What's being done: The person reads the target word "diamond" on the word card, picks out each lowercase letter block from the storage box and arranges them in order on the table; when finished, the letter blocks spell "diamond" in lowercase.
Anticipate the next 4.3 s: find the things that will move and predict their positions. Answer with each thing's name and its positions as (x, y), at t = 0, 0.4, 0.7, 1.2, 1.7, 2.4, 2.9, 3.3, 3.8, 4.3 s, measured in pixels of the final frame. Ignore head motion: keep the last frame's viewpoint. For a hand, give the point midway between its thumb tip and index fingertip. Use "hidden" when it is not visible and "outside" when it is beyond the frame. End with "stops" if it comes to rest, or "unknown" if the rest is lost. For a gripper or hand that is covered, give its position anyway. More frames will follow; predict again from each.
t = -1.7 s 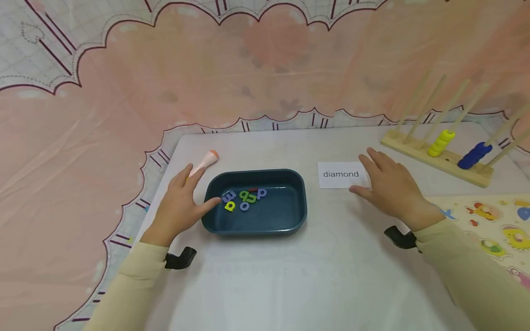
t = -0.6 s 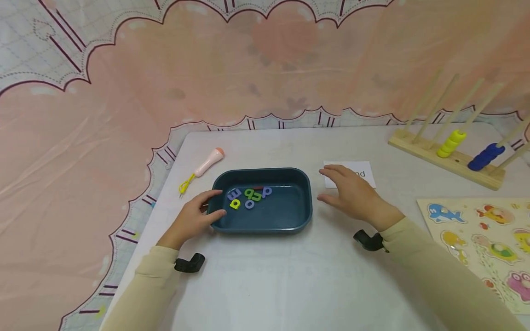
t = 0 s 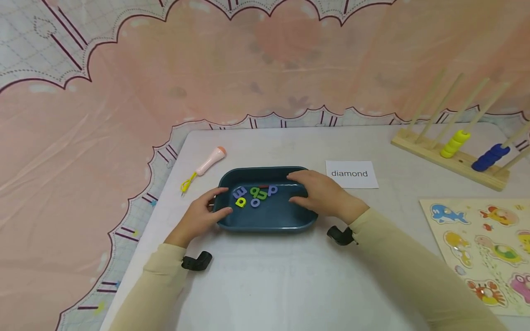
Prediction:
right hand: (284, 190) (268, 188) (262, 181) (256, 180) (249, 185) (247, 193) (248, 196) stops

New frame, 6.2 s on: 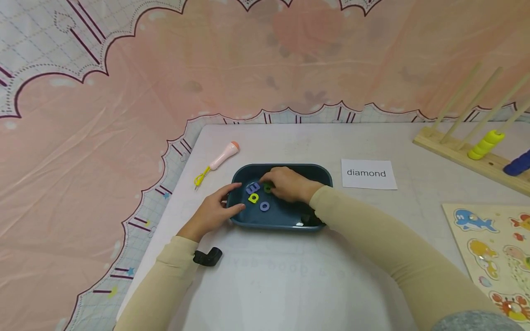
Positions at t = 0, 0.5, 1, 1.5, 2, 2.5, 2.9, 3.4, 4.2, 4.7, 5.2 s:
green letter d block: (267, 188) (266, 187) (272, 180) (300, 174) (336, 174) (351, 182) (352, 186) stops
right hand: (259, 186) (259, 185) (266, 179) (295, 173) (332, 174) (346, 181) (346, 184) stops

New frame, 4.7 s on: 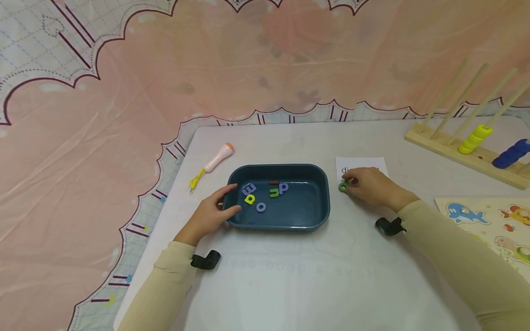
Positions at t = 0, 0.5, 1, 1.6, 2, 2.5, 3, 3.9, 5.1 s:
right hand: (338, 185) (339, 184) (339, 184) (338, 184) (338, 184) (329, 171) (292, 174) (275, 171) (267, 187)

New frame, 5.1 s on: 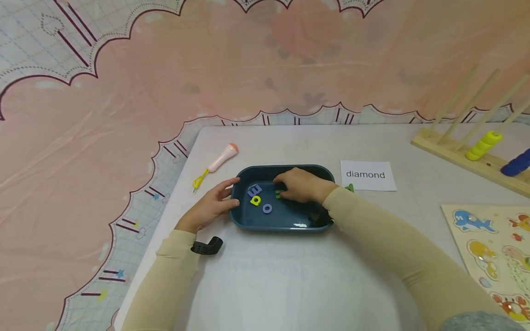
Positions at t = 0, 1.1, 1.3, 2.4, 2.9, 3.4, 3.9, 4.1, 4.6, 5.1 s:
right hand: (271, 188) (266, 200) (266, 201) (262, 202) (266, 198) (270, 194) (264, 197) stops

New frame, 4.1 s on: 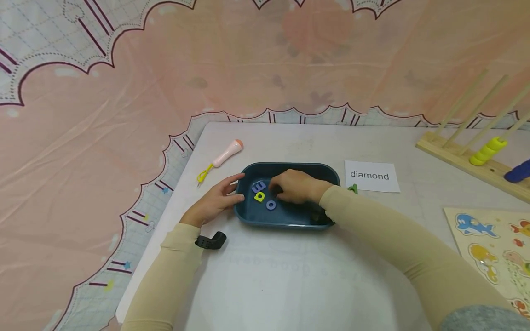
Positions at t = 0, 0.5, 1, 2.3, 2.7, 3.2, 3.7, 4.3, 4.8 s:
dark red letter i block: (272, 190) (274, 190) (274, 190) (282, 174) (312, 171) (348, 175) (367, 183) (364, 186) (363, 188)
right hand: (267, 194) (268, 193) (268, 194) (277, 175) (307, 171) (342, 175) (360, 182) (357, 186) (356, 186)

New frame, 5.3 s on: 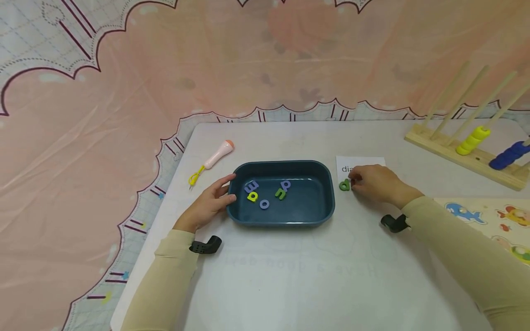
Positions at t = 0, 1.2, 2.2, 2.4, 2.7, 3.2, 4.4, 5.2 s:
right hand: (346, 182) (344, 182) (349, 171) (348, 166) (333, 167) (305, 172) (264, 174) (251, 188)

